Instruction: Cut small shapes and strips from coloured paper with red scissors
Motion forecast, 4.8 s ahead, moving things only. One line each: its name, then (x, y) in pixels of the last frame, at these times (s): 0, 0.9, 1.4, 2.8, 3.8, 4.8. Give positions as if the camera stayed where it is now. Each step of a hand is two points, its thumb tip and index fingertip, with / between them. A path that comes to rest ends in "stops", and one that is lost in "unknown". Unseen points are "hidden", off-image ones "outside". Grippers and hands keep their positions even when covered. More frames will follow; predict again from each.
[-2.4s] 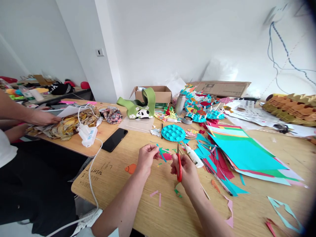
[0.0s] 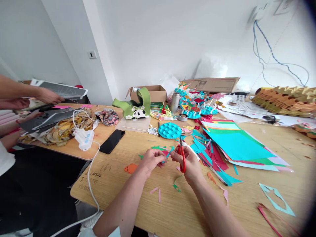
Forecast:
red-handled scissors: (182, 154) (182, 154) (177, 157) (172, 160) (175, 157) (167, 162)
narrow turquoise paper strip: (168, 155) (169, 158) (164, 148) (160, 151) (164, 149) (155, 143)
left hand: (168, 158)/(166, 158) (170, 161)/(168, 163) (164, 152)/(163, 153) (162, 148)/(161, 150) (166, 155)/(164, 157) (159, 147)/(158, 148)
right hand: (171, 152)/(177, 151) (171, 153)/(176, 152) (166, 155)/(172, 154) (161, 159)/(168, 157) (164, 157)/(172, 156) (158, 161)/(164, 169)

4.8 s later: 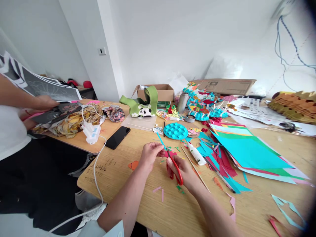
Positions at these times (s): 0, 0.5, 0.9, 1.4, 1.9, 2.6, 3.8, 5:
red-handled scissors: (173, 163) (182, 158) (184, 158) (183, 158) (183, 158) (188, 156) (173, 164) (172, 163)
narrow turquoise paper strip: (162, 142) (164, 144) (170, 147) (170, 149) (170, 149) (173, 150) (162, 143) (162, 142)
left hand: (165, 146)/(164, 147) (168, 149)/(167, 151) (171, 153)/(171, 157) (172, 154)/(171, 157) (172, 154)/(171, 157) (174, 156)/(173, 159) (165, 147)/(164, 148) (166, 147)/(165, 149)
right hand: (165, 160)/(169, 169) (172, 154)/(174, 155) (173, 155)/(177, 155) (172, 156)/(177, 155) (171, 156)/(177, 155) (177, 152)/(180, 154) (164, 161)/(169, 168) (163, 162)/(171, 167)

